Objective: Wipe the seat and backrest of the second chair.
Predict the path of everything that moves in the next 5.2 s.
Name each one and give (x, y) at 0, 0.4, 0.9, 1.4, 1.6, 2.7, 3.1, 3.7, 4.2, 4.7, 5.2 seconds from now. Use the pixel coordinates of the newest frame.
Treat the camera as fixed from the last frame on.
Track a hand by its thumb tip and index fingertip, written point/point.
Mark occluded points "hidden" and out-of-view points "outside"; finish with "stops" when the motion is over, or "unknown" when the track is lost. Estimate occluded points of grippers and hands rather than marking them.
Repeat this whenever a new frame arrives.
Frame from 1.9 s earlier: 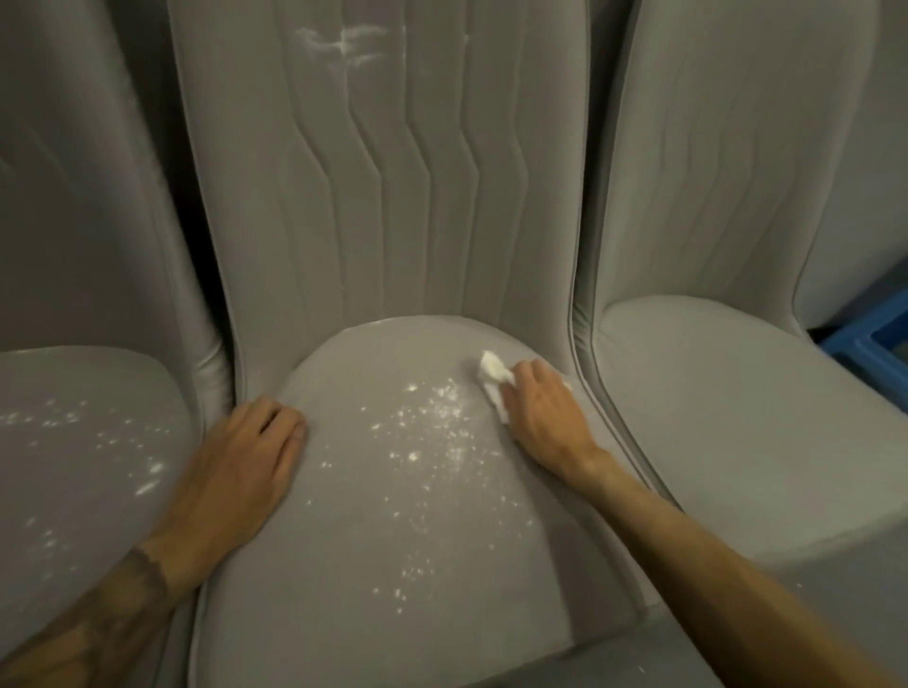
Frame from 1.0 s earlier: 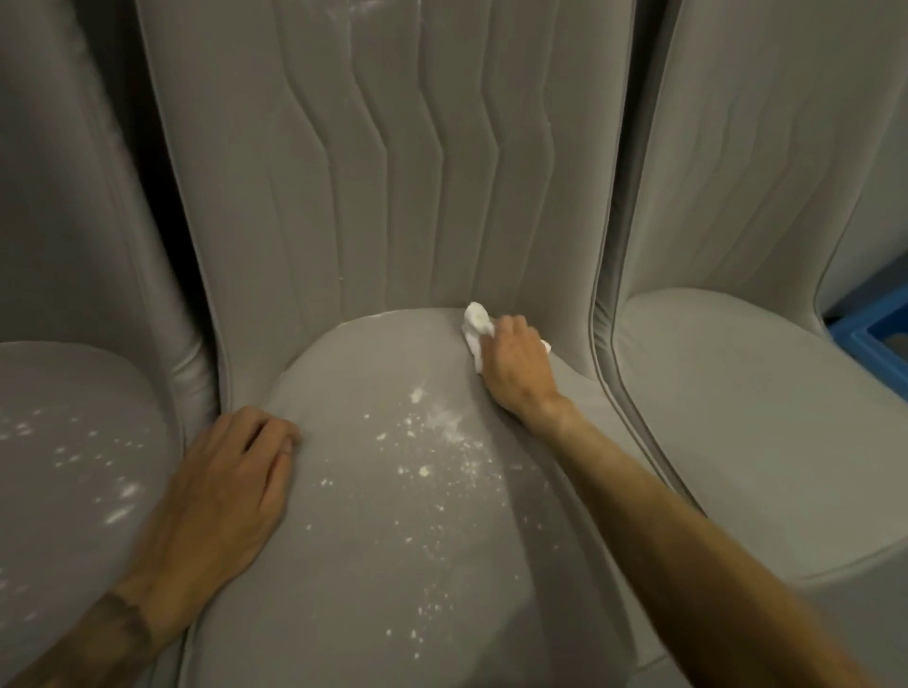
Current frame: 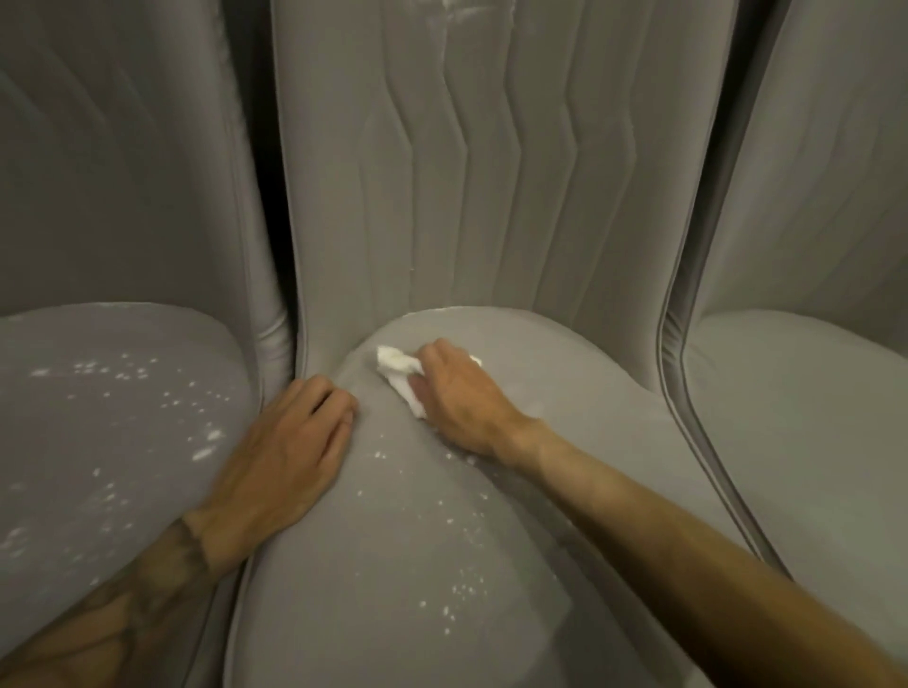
crumpled white wipe: (403, 373) (351, 400) (501, 387) (563, 374) (505, 454) (554, 478) (507, 538) (580, 458) (465, 418) (360, 482) (343, 400)
left hand: (344, 414)/(344, 422) (308, 442)/(311, 436) (305, 445)/(312, 432) (301, 447)/(311, 430) (303, 447)/(309, 431) (303, 444)/(306, 428) (307, 443)/(308, 428) (306, 450)/(308, 433) (283, 558)/(279, 525) (271, 557)/(269, 533) (265, 554)/(268, 537)
right hand: (418, 378)/(429, 376) (365, 407)/(380, 403) (516, 387)/(526, 388) (573, 375)/(588, 378) (519, 461)/(524, 457) (563, 491)/(571, 491) (519, 555)/(524, 548) (592, 470)/(612, 479) (462, 432)/(489, 430) (374, 489)/(394, 480) (358, 398)/(374, 396)

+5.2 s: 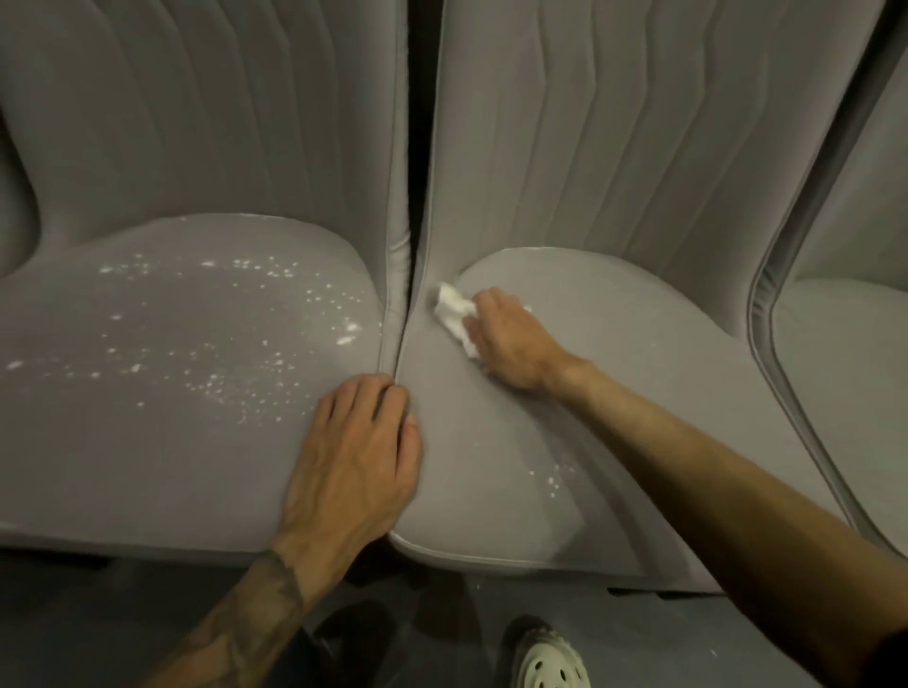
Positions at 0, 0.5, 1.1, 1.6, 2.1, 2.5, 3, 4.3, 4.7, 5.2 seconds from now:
crumpled white wipe: (455, 312) (434, 337) (498, 386) (579, 413) (486, 455) (409, 472) (674, 333) (512, 236) (493, 244) (491, 251)
left hand: (402, 418)/(399, 409) (388, 420)/(388, 408) (387, 426)/(390, 414) (387, 425)/(390, 413) (395, 430)/(394, 415) (386, 419)/(386, 413) (395, 393)/(400, 382) (419, 311)/(415, 305) stops
right hand: (471, 310)/(480, 313) (448, 340)/(459, 342) (511, 387)/(520, 386) (594, 423)/(608, 434) (496, 473)/(510, 479) (435, 499)/(438, 494) (682, 342)/(698, 353) (512, 245)/(506, 246) (494, 258)/(487, 248) (500, 261)/(497, 276)

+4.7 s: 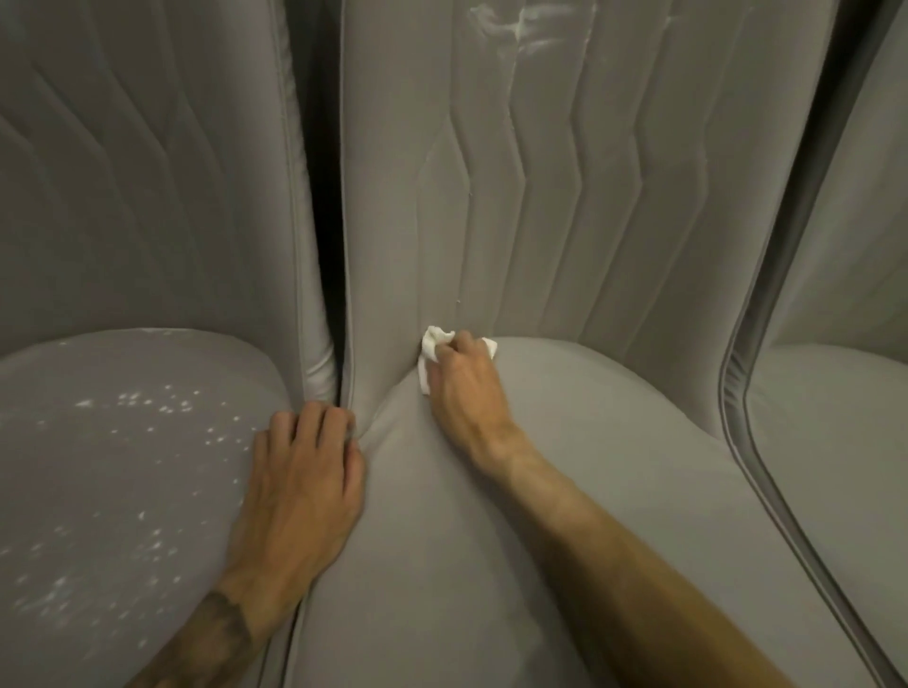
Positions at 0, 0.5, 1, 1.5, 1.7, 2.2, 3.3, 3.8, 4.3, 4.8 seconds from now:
crumpled white wipe: (436, 345) (434, 355) (397, 380) (438, 338) (422, 351) outside (593, 92) (612, 12) (629, 16) (545, 167)
left hand: (345, 445)/(340, 438) (347, 445)/(346, 436) (341, 449)/(341, 437) (358, 431)/(352, 432) (367, 356)/(358, 348) (413, 89)/outside (410, 84)/outside stops
right hand: (438, 362)/(431, 349) (444, 367)/(443, 381) (409, 391)/(404, 387) (448, 368)/(449, 350) (433, 359)/(433, 354) outside (599, 110)/(621, 70) (612, 47)/(637, 14) (633, 30)/(652, 17) (547, 172)/(562, 158)

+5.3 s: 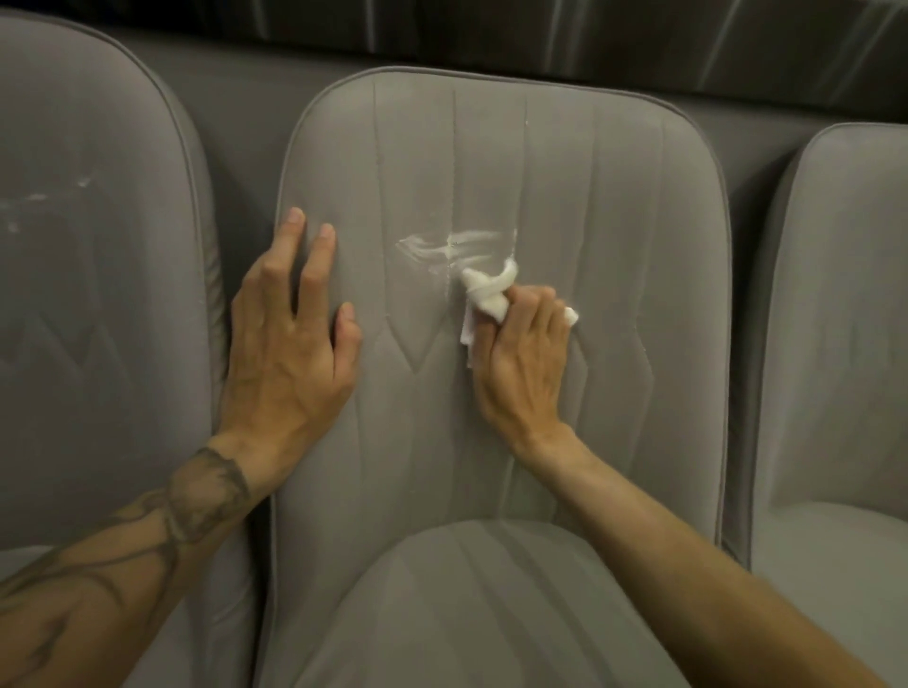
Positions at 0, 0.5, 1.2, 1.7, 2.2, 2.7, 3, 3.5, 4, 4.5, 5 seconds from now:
crumpled white wipe: (488, 294) (533, 171) (450, 265) (518, 176) (474, 208) (427, 251) (405, 270) (434, 190) (515, 67) (378, 257) (363, 380)
left hand: (335, 303)/(311, 225) (334, 304)/(312, 228) (336, 303)/(314, 226) (334, 305)/(312, 228) (336, 304)/(312, 228) (335, 303)/(308, 224) (337, 305)/(311, 227) (331, 304)/(311, 226) (326, 306)/(314, 227) (321, 308)/(311, 229) (325, 385)/(309, 312)
right hand: (487, 309)/(500, 306) (530, 182)/(548, 181) (459, 273)/(474, 265) (519, 191)/(532, 191) (471, 222)/(486, 223) (435, 256)/(452, 252) (407, 279)/(423, 273) (436, 202)/(452, 197) (524, 95)/(538, 102) (389, 272)/(399, 264) (365, 384)/(371, 375)

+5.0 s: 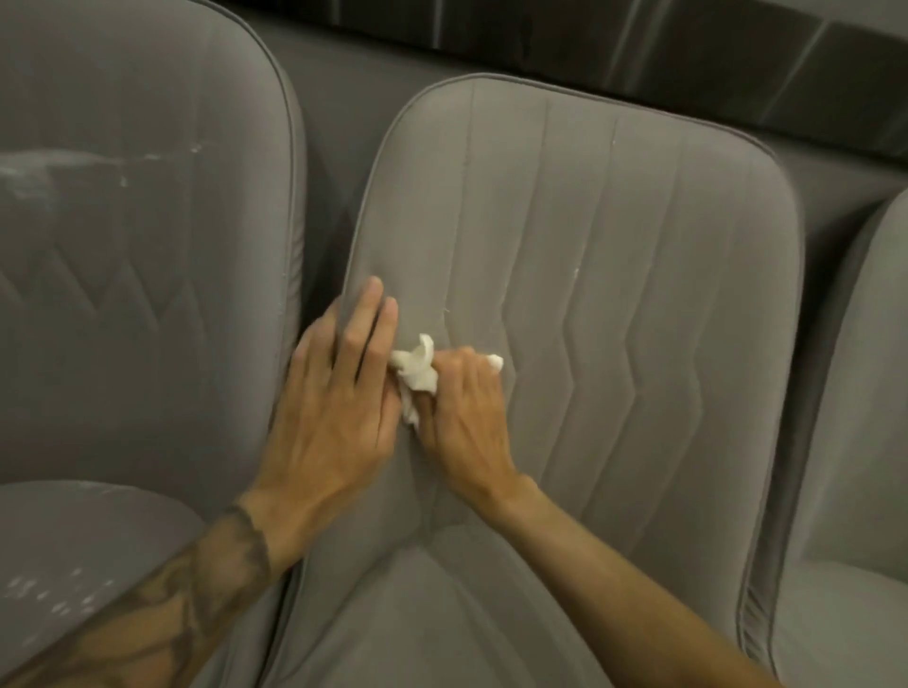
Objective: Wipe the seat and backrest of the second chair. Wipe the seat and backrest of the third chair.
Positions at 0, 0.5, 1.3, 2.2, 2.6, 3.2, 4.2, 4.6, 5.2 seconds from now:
crumpled white wipe: (416, 370) (396, 363) (367, 459) (297, 484) (243, 653) (325, 612) outside outside (43, 642)
left hand: (381, 369)/(378, 297) (340, 400)/(327, 324) (325, 393)/(327, 333) (284, 629)/(294, 554) outside outside outside outside outside
right hand: (418, 374)/(423, 367) (406, 358)/(412, 350) (373, 451)/(380, 448) (314, 488)/(327, 475) (249, 670)/(272, 666) (333, 622)/(348, 619) outside outside (20, 663)/outside

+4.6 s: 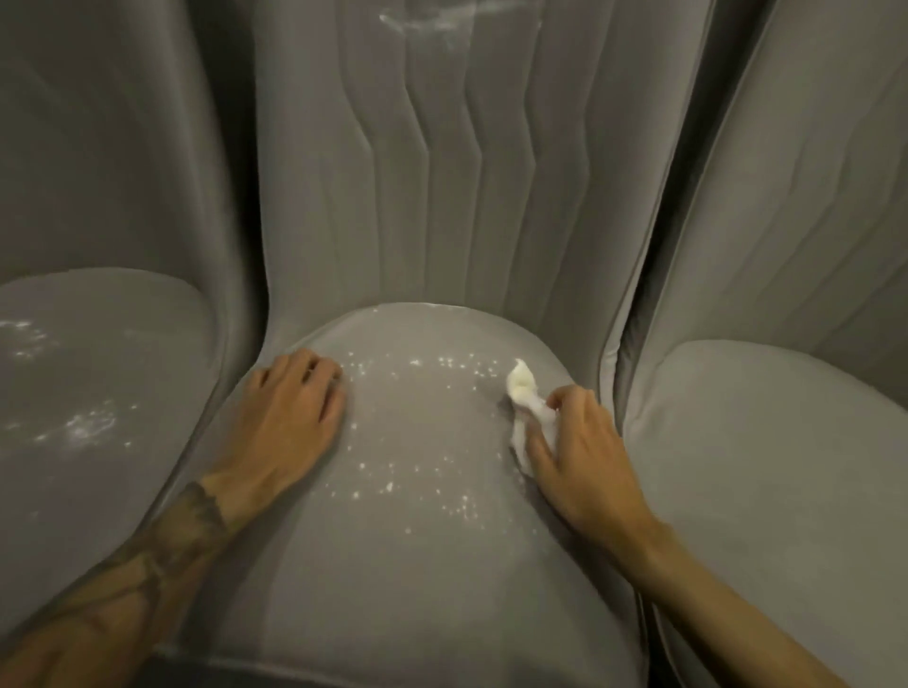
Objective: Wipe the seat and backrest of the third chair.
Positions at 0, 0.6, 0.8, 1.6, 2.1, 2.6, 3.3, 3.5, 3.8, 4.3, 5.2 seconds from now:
crumpled white wipe: (528, 404) (512, 379) (565, 390) (542, 360) (511, 347) (488, 372) (431, 357) (493, 331) (483, 336) (440, 325) (341, 362)
left hand: (331, 391)/(330, 391) (296, 359)/(308, 353) (292, 361)/(306, 355) stops
right hand: (529, 421)/(546, 419) (504, 388)/(522, 408) (567, 392)/(576, 412) (544, 364)/(548, 388) (507, 359)/(521, 361) (491, 377)/(501, 372) (437, 363)/(448, 361) (499, 335)/(513, 331) (487, 341)/(496, 331) (443, 330)/(452, 323) (351, 364)/(358, 353)

